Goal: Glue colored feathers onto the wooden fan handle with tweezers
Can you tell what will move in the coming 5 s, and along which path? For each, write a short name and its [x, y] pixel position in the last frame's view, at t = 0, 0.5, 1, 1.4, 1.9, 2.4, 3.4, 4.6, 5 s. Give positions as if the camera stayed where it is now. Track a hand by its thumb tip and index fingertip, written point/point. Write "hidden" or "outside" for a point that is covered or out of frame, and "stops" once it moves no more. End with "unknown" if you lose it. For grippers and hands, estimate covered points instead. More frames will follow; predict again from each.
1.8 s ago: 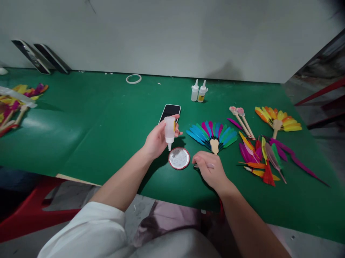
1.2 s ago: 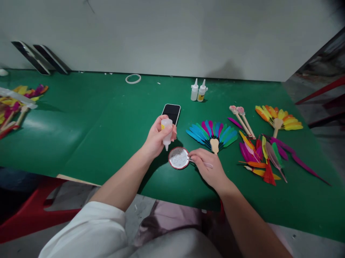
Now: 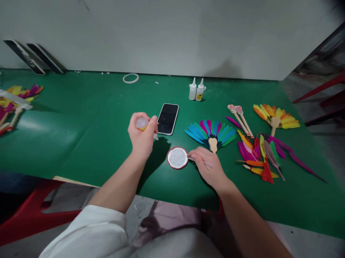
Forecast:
white glue bottle with yellow label: [144, 126] [159, 130] [158, 136] [167, 131] [170, 133] [163, 135] [152, 129] [161, 133] [154, 141]
pink tweezers: [202, 162] [202, 162] [202, 162] [202, 162] [210, 157] [217, 151] [203, 151] [191, 149] [194, 148]
left hand: [157, 117]/[150, 121] [153, 115]/[161, 114] [160, 122]/[165, 123] [165, 123]/[173, 114] [175, 133]/[169, 121] [164, 125]/[177, 121] [168, 126]/[161, 125] [172, 129]/[167, 130] [166, 139]/[165, 135]
right hand: [193, 154]/[187, 159] [193, 154]/[188, 160] [192, 154]/[188, 160] [192, 154]/[188, 161] [196, 153]/[195, 155] [211, 143]/[207, 149] [189, 151]/[192, 148] [182, 148]/[184, 150] [184, 147]/[187, 148]

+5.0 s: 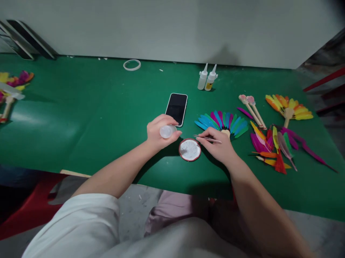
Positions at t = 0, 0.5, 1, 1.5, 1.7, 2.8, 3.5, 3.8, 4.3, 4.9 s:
white glue bottle with yellow label: [168, 132] [167, 131] [157, 116] [162, 117] [162, 116] [162, 128] [161, 120] [158, 117] [162, 117] [176, 114]
pink tweezers: [208, 139] [206, 141] [202, 120] [198, 119] [198, 121] [214, 137] [200, 139] [199, 141] [201, 138] [201, 137]
left hand: [180, 130]/[178, 126] [181, 131]/[180, 125] [157, 100]/[160, 109] [162, 100]/[164, 109] [163, 99]/[165, 108] [185, 135]/[177, 129] [165, 110]/[167, 113] [160, 105]/[162, 110] [156, 99]/[163, 108] [170, 116]/[179, 106]
right hand: [197, 138]/[200, 140] [197, 141]/[196, 140] [199, 103]/[193, 113] [194, 101]/[187, 106] [192, 100]/[187, 105] [213, 119]/[202, 132] [192, 141]/[191, 139] [192, 142]/[189, 141] [193, 140]/[191, 139] [193, 138]/[192, 137]

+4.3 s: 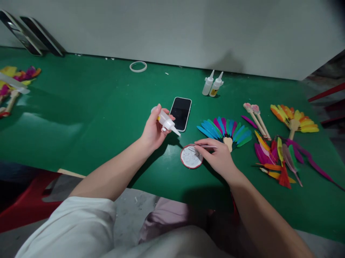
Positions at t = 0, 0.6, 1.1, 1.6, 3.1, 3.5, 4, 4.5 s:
white glue bottle with yellow label: [166, 122] [180, 120] [187, 131] [184, 122] [172, 121] [175, 121] stops
left hand: [161, 103]/[167, 112] [174, 121]/[184, 112] [181, 132]/[191, 123] [179, 128]/[185, 115] [180, 127]/[173, 116] [182, 126]/[177, 116] [183, 128]/[178, 117] [183, 129]/[179, 118]

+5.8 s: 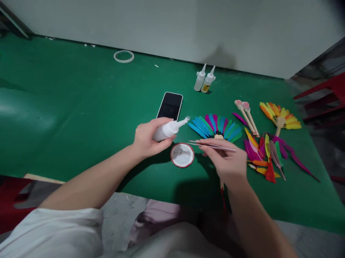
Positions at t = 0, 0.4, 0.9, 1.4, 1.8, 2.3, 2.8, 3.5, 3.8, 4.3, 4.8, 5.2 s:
white glue bottle with yellow label: [167, 130] [166, 127] [167, 126] [167, 126] [167, 126] [167, 126] [167, 127] [169, 129] [177, 145] [177, 150] stops
pink tweezers: [213, 146] [195, 151] [190, 151] [190, 151] [190, 151] [189, 152] [189, 151] [210, 147] [262, 148] [241, 154] [242, 154] [244, 158]
left hand: [174, 136]/[172, 123] [173, 133]/[169, 119] [173, 133]/[169, 118] [173, 133]/[170, 118] [173, 133]/[170, 118] [173, 133]/[170, 118] [173, 133]/[171, 119] [173, 136]/[172, 122] [179, 151]/[183, 137] [179, 155]/[186, 142] [179, 154]/[187, 141] [180, 153]/[188, 140]
right hand: [202, 146]/[200, 143] [187, 151]/[183, 149] [183, 151]/[179, 149] [184, 151]/[179, 149] [184, 152]/[179, 150] [183, 151]/[178, 150] [183, 152]/[178, 150] [200, 148]/[198, 144] [242, 147]/[244, 142] [227, 154]/[229, 148] [226, 155]/[229, 148] [223, 158]/[225, 151]

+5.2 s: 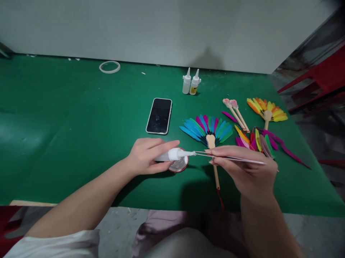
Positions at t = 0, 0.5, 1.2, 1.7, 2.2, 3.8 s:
white glue bottle with yellow label: [171, 154] [171, 152] [170, 151] [161, 135] [151, 129] [149, 131]
pink tweezers: [231, 158] [229, 161] [234, 155] [254, 138] [252, 138] [246, 137]
left hand: [173, 159]/[179, 145] [173, 157]/[178, 143] [172, 156]/[177, 142] [165, 141]/[165, 128] [160, 135]/[152, 124] [161, 137]/[152, 126]
right hand: [213, 160]/[212, 153] [212, 163]/[208, 157] [215, 155]/[216, 151] [244, 136]/[243, 134] [243, 135]/[241, 135] [239, 134]/[235, 134]

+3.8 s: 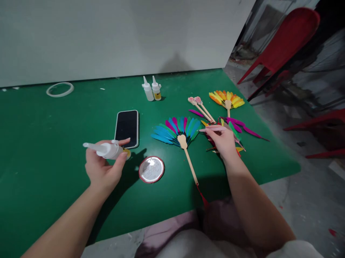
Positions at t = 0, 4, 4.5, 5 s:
pink tweezers: [212, 129] [214, 131] [214, 133] [215, 136]
right hand: [205, 128]/[204, 129] [207, 130]/[207, 131] [205, 133]/[205, 133] [207, 135]/[208, 137]

